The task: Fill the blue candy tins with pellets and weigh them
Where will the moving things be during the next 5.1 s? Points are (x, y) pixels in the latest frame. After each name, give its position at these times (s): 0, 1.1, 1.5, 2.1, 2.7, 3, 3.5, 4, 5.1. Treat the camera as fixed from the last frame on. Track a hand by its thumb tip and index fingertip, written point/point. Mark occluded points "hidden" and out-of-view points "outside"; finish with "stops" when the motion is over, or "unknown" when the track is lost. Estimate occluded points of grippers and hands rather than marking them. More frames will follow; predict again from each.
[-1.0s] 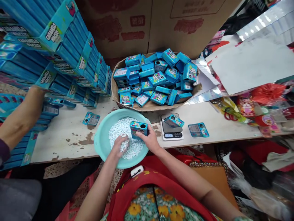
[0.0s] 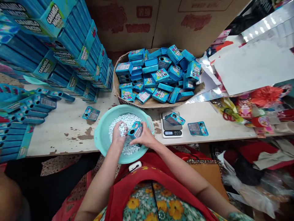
blue candy tin: (135, 130) (132, 131) (133, 130) (142, 125) (137, 125) (133, 132) (134, 131) (134, 128) (135, 128)
right hand: (129, 143)/(137, 123) (131, 136)/(130, 129) (134, 134)/(134, 127) (140, 129)/(144, 121) (137, 129)/(140, 122) (132, 136)/(133, 129) (132, 136)/(133, 128) (133, 133)/(134, 125) (135, 132)/(136, 124)

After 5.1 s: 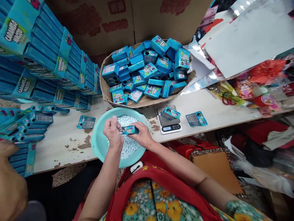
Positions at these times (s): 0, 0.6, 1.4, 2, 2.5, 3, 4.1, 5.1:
blue candy tin: (130, 130) (150, 136) (159, 112) (170, 111) (170, 111) (169, 111) (147, 123) (173, 113)
blue candy tin: (170, 114) (170, 114) (185, 116) (76, 137) stops
left hand: (114, 116)/(116, 123) (127, 126)/(126, 130) (157, 115)/(156, 117) (81, 135)/(76, 143) (118, 129)/(117, 132) (120, 125)/(121, 132) (131, 111)/(137, 113) (131, 126)/(129, 128)
right hand: (129, 135)/(129, 127) (152, 142)/(154, 132) (182, 119)/(188, 114) (190, 120)/(192, 117) (185, 120)/(186, 117) (166, 115)/(170, 109) (147, 129)/(149, 119) (189, 122)/(189, 120)

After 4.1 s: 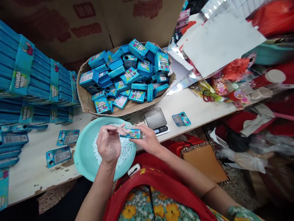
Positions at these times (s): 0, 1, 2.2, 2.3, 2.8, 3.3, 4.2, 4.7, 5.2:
blue candy tin: (130, 133) (157, 118) (158, 119) (157, 117) (143, 132) (126, 146) (118, 150) (74, 161) (34, 172)
blue candy tin: (181, 120) (181, 120) (181, 120) (181, 120) (181, 120) (181, 120) (181, 120) (181, 120) (158, 119)
left hand: (105, 130)/(114, 129) (116, 137)/(115, 138) (125, 142)/(125, 142) (125, 146)/(126, 146) (119, 159)/(121, 157) (110, 155)/(110, 153) (114, 155)/(114, 155) unknown
right hand: (130, 141)/(131, 131) (173, 125)/(173, 122) (158, 124)/(163, 115) (156, 122)/(159, 117) (143, 138)/(146, 129) (128, 152)/(128, 142) (124, 152)/(123, 140) (179, 124)/(186, 124) (160, 124)/(163, 122)

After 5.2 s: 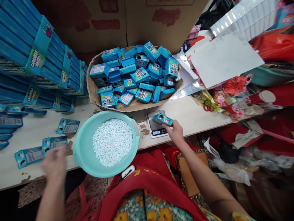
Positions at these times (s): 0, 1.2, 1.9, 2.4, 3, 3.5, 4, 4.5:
blue candy tin: (163, 120) (160, 119) (131, 135) (126, 134) (161, 120) stops
blue candy tin: (107, 99) (107, 99) (107, 99) (107, 99) (107, 99) (112, 110) (120, 126) (128, 124)
left hand: (76, 144)/(75, 146) (116, 135)/(115, 141) (109, 121)/(113, 133) (104, 118)/(111, 130) (114, 109)/(109, 104) unknown
right hand: (165, 124)/(168, 123) (173, 124)/(175, 118) (130, 140)/(130, 131) (124, 140)/(126, 130) (159, 122)/(162, 117) (164, 127)/(174, 117) (137, 138)/(141, 125) (137, 127)/(139, 120)

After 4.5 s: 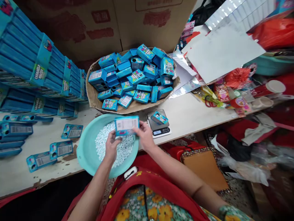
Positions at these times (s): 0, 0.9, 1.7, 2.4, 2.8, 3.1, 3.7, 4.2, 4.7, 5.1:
blue candy tin: (127, 126) (123, 135) (113, 149) (115, 144) (115, 144) (121, 141) (118, 140) (117, 146) (116, 146) (115, 144)
left hand: (121, 136)/(118, 129) (118, 148)/(117, 150) (92, 138)/(97, 143) (97, 135)/(101, 139) (96, 137)/(102, 139) (119, 150)/(110, 147) (110, 147)/(108, 147) (96, 135)/(97, 136) (94, 132)/(100, 136) (95, 133)/(100, 136)
right hand: (134, 128)/(137, 121) (122, 138)/(127, 130) (111, 153)/(112, 145) (114, 149)/(114, 142) (115, 149)/(115, 141) (121, 146)/(122, 138) (117, 144)/(118, 138) (115, 151)/(115, 143) stops

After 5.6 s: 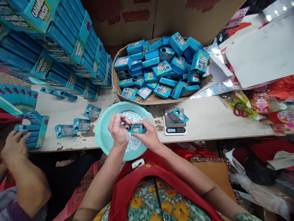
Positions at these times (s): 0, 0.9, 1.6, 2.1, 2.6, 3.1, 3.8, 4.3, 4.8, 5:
blue candy tin: (178, 116) (178, 116) (178, 116) (178, 116) (178, 116) (179, 112) (142, 125) (176, 117) (179, 117) (179, 117)
blue candy tin: (135, 128) (158, 129) (137, 133) (150, 138) (164, 134) stops
left hand: (119, 115)/(125, 118) (139, 136)/(135, 136) (118, 116)/(121, 125) (120, 111)/(120, 118) (129, 119)/(129, 124) (133, 120)/(133, 125) (129, 116)/(133, 120) (129, 118)/(129, 122) (131, 119)/(131, 122) (131, 120)/(131, 124)
right hand: (132, 133)/(135, 125) (156, 133)/(161, 126) (134, 137)/(136, 129) (151, 143)/(156, 133) (163, 137)/(168, 133) (180, 117)/(186, 113) (142, 130)/(140, 123) (176, 122)/(181, 118) (193, 127)/(194, 123) (201, 131)/(197, 129)

